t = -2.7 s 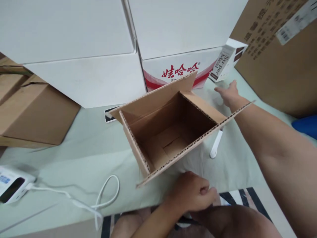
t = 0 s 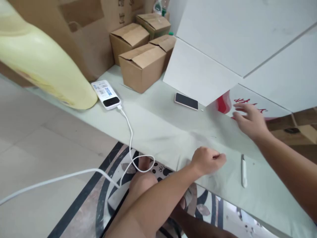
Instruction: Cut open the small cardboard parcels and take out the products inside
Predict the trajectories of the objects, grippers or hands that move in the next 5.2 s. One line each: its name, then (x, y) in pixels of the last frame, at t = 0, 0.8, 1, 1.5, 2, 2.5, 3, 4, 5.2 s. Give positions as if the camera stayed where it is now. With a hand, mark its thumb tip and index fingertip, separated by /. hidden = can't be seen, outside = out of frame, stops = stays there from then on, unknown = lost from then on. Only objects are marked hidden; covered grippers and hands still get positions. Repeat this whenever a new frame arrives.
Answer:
plain taped cardboard parcel: (143, 66) (152, 69) (161, 81) (224, 147) (232, 159) (250, 182) (261, 191) stops
white utility knife: (244, 172) hidden hidden hidden hidden (299, 201) outside outside outside
right hand: (233, 114)/(231, 108) (145, 84)/(147, 74) (169, 100)/(169, 84) (259, 180)/(257, 164) unknown

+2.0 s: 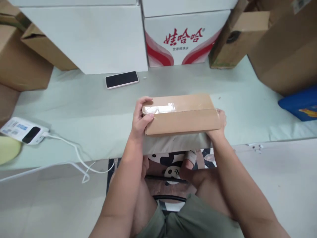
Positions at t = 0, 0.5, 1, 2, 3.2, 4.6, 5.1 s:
plain taped cardboard parcel: (181, 115) (204, 131) (200, 139) (192, 140) (196, 140) (200, 135) (200, 132)
white utility knife: hidden (254, 117) outside (229, 146) (247, 137) (248, 126) hidden
left hand: (154, 117)/(150, 100) (173, 137)/(169, 116) (173, 145)/(170, 130) (175, 150)/(172, 132) (176, 149)/(173, 129) (173, 145)/(169, 123) (167, 133)/(156, 120)

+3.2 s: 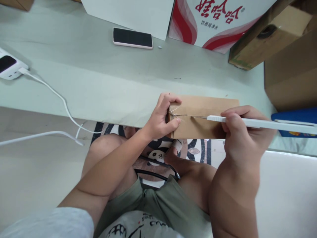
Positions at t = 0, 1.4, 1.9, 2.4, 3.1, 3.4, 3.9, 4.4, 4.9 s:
plain taped cardboard parcel: (204, 117) (210, 117) (206, 116) (204, 118) (201, 117) (205, 127) (210, 143) (207, 147) (200, 137)
white utility knife: (255, 123) (243, 125) hidden hidden hidden (223, 117) stops
yellow puff snack box: hidden hidden hidden (185, 128) (185, 128) (185, 128) (181, 138) (182, 124) (206, 87)
left hand: (181, 122)/(181, 104) (177, 119)/(178, 97) (174, 105)/(164, 90) (165, 102)/(174, 107) (131, 85)/(149, 98) (156, 91)/(148, 91) (199, 158)/(195, 137) (181, 134)/(186, 124) (207, 109)/(216, 71)
right hand: (225, 114)/(220, 119) (235, 117)/(237, 115) (242, 119)/(239, 120) (239, 149)/(212, 126) (240, 147)/(219, 133) (224, 150)/(205, 132) (219, 157)/(202, 138) (214, 155)/(199, 139) (190, 148)/(211, 127)

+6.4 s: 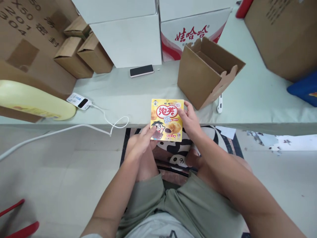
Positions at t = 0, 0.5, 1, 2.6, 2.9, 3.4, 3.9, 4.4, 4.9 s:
plain taped cardboard parcel: (208, 73) (208, 73) (208, 73) (209, 77) (217, 68) (230, 52) (242, 37) (229, 35) (229, 35)
yellow puff snack box: (167, 120) (161, 36) (210, 60) (216, 38) (216, 38) (216, 38) hidden hidden hidden
left hand: (157, 125)/(158, 123) (143, 47)/(150, 65) (156, 79)/(165, 87) (181, 91)/(172, 100) (177, 93)/(167, 102) (175, 87)/(168, 99) (179, 88)/(171, 97) (184, 90)/(174, 98) (170, 88)/(162, 98)
right hand: (175, 109)/(178, 104) (165, 51)/(168, 59) (228, 96)/(215, 89) (237, 74)/(238, 77) unknown

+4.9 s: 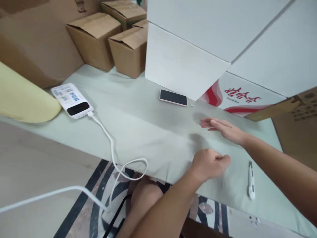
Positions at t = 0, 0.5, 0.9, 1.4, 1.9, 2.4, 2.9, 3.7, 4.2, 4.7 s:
plain taped cardboard parcel: (129, 52) (129, 52) (128, 55) (127, 86) (218, 144) (229, 148) (259, 179) (252, 187) (248, 188) (252, 193)
white utility knife: (251, 180) (251, 180) (251, 180) (251, 180) hidden hidden hidden (259, 173) (254, 176) outside
left hand: (228, 158)/(214, 167) (191, 140)/(176, 149) (184, 145)/(171, 147) (181, 136)/(173, 149) (209, 186)/(196, 183) (174, 130)/(170, 143) (224, 158)/(214, 134) (222, 176)/(219, 155) (221, 176)/(215, 157) (218, 179)/(220, 167)
right hand: (208, 119)/(199, 122) (131, 73)/(130, 63) (122, 66)/(124, 52) (152, 106)/(147, 91) (228, 166)/(228, 148) (268, 183)/(260, 174) (283, 211)/(274, 205) (266, 187)/(260, 177) (254, 185)/(256, 178) outside

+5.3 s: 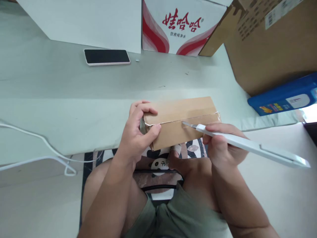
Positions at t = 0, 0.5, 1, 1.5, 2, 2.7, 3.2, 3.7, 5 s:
plain taped cardboard parcel: (181, 122) (182, 121) (180, 120) (185, 121) (182, 119) (186, 127) (185, 124) (187, 133) (174, 139)
white utility knife: (248, 144) (241, 143) (252, 136) (287, 142) (210, 104) (211, 101) (211, 101) (211, 101) hidden
pink cartoon product box: hidden hidden hidden hidden hidden (185, 130) (185, 130) (185, 130) (171, 125)
left hand: (159, 125)/(156, 115) (158, 124)/(155, 114) (159, 125)/(152, 108) (161, 125)/(149, 108) (143, 114)/(145, 119) (135, 131)/(156, 129) (135, 134)/(138, 127) (145, 149)/(143, 145) (158, 175)/(154, 142)
right hand: (214, 135)/(204, 130) (200, 131)/(196, 127) (211, 123)/(204, 123) (267, 120)/(255, 119) (207, 111)/(208, 102) (242, 134)/(202, 128) (243, 144)/(207, 129) (265, 146)/(220, 137) (163, 134)/(177, 133)

